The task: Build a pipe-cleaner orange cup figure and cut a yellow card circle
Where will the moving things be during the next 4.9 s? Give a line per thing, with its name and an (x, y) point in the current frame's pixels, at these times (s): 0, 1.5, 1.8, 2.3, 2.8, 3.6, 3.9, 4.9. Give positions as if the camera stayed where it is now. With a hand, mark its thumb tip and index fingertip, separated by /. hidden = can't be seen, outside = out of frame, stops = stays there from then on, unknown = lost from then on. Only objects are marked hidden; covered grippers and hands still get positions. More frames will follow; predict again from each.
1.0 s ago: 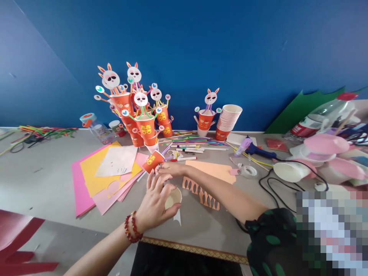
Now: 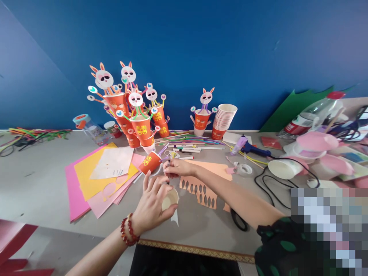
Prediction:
small white paper cup: (170, 199) (170, 200) (160, 185) (175, 177) (187, 183) (216, 151) stops
black pen: (168, 178) (207, 200) (219, 198) (253, 209) stops
black-handled scissors: (236, 216) (236, 216) (236, 216) (236, 216) (236, 216) (236, 216) (236, 216) (224, 210)
white paper scrap with circular cutouts: (174, 216) (174, 216) (174, 216) (174, 216) (174, 216) (166, 207) (165, 206) (160, 205)
left hand: (176, 202)/(173, 191) (177, 205)/(174, 192) (158, 179)/(159, 170) (173, 166)/(175, 164) (188, 174)/(190, 171) (161, 201)/(164, 195) (158, 198)/(160, 197) (154, 201)/(156, 195)
right hand: (164, 171)/(168, 176) (210, 196)/(203, 193) (222, 195)/(215, 188) (246, 211)/(246, 195) (251, 216)/(249, 198) (217, 159)/(225, 142) (234, 196)/(234, 188) (239, 213)/(238, 211)

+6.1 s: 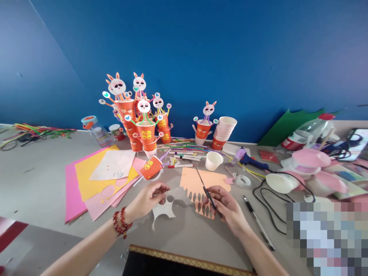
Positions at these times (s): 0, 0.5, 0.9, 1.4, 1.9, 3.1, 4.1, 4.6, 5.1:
black-handled scissors: (207, 192) (232, 185) (228, 185) (222, 188) (208, 175) (199, 197) (221, 199) (217, 194) (212, 189)
white paper scrap with circular cutouts: (164, 209) (191, 180) (197, 157) (191, 149) stops
white sheet with blue writing: (114, 165) (114, 165) (114, 165) (114, 165) (114, 165) (110, 165) (182, 196) (184, 207) (186, 214)
left hand: (168, 193)/(168, 192) (184, 178)/(182, 179) (189, 156)/(189, 152) (183, 179)/(186, 185) (186, 179)/(201, 198) (116, 173)/(118, 172) (203, 234)/(202, 230) (200, 193)/(204, 183) (188, 182)/(189, 181)
right hand: (211, 197)/(207, 191) (230, 196)/(226, 191) (228, 194)/(222, 189) (223, 193)/(216, 189) (218, 186)/(195, 185) (208, 208)/(203, 195) (224, 206)/(223, 197) (221, 202)/(220, 196) (218, 195)/(218, 197)

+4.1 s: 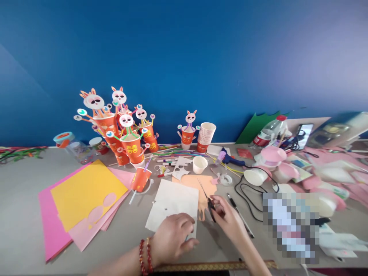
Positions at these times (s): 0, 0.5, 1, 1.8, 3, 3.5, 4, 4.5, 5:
black-handled scissors: (209, 202) (205, 197) (200, 194) (210, 192) stops
white sheet with blue writing: (174, 207) (177, 215) (179, 222) (177, 220) (176, 219) (174, 217) stops
left hand: (195, 240)/(194, 236) (190, 199)/(193, 189) (178, 190)/(179, 189) (178, 186)/(177, 190) (174, 184)/(177, 184) (182, 198)/(180, 183) (179, 198)/(179, 183) (143, 178)/(136, 171) (155, 179)/(150, 169)
right hand: (212, 208)/(210, 199) (209, 204)/(208, 198) (206, 197)/(206, 199) (187, 188)/(188, 193) (188, 189)/(185, 188) (188, 192)/(185, 192) stops

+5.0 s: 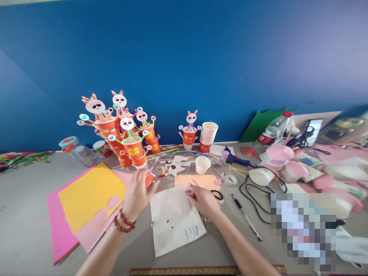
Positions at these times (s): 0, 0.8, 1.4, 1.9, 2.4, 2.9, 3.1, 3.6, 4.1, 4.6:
small white paper cup: (202, 165) (184, 168) (181, 186) stops
black pen: (247, 217) (247, 217) (247, 217) (247, 217) (247, 217) (247, 217) (247, 217) (247, 217) (243, 211) (240, 206)
left hand: (157, 181)/(153, 171) (185, 173)/(180, 152) (181, 193)/(180, 172) (183, 193)/(182, 174) (183, 193)/(184, 176) (184, 194)/(187, 178) (183, 194)/(187, 179) (182, 195)/(189, 188) (180, 193)/(189, 188) (178, 194)/(188, 188)
right hand: (192, 196)/(189, 195) (193, 198)/(191, 192) (194, 197)/(191, 186) (194, 197)/(191, 185) (193, 197)/(191, 186) (194, 197)/(190, 185) (194, 197)/(190, 185) (194, 197)/(190, 185) (218, 192)/(214, 185) (246, 213)/(243, 201)

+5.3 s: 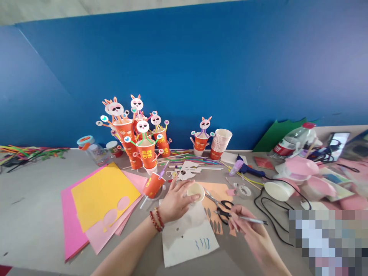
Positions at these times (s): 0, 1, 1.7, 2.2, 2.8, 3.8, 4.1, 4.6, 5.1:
black pen: (246, 219) (221, 212) (218, 233) (225, 233) (210, 236) (188, 226) (121, 218) (116, 209) (115, 205)
stack of coloured card with bright pink top sheet: (73, 224) (73, 224) (73, 224) (73, 224) (73, 224) (73, 224) (73, 219) (70, 219) (64, 214)
left hand: (187, 201)/(199, 196) (195, 207)/(191, 179) (179, 243)/(179, 219) (181, 221)/(185, 218) (196, 245)/(209, 247) (108, 230)/(106, 215) (81, 244)/(75, 237) (67, 244)/(66, 237) (68, 238)/(61, 228)
right hand: (235, 211)/(231, 218) (209, 220)/(210, 202) (209, 253)/(203, 223) (211, 239)/(209, 221) (199, 243)/(192, 229) (182, 229)/(176, 233) (126, 227)/(119, 223) (115, 221)/(114, 212) (111, 218)/(113, 208)

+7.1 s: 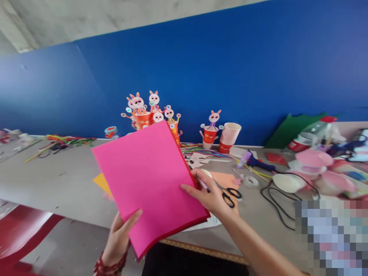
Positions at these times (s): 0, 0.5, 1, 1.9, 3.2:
black pen: (203, 185) (278, 225) (290, 242) (290, 243) (293, 229)
stack of coloured card with bright pink top sheet: (149, 184) (224, 196) (238, 199) (239, 202) (245, 186)
left hand: (139, 214)/(137, 207) (192, 218)/(195, 210) (181, 214)/(173, 193) (184, 215)/(188, 213) (187, 205)/(181, 216)
right hand: (186, 183)/(189, 181) (251, 212)/(252, 207) (260, 215)/(258, 210) (261, 219)/(263, 208) (265, 204)/(266, 197)

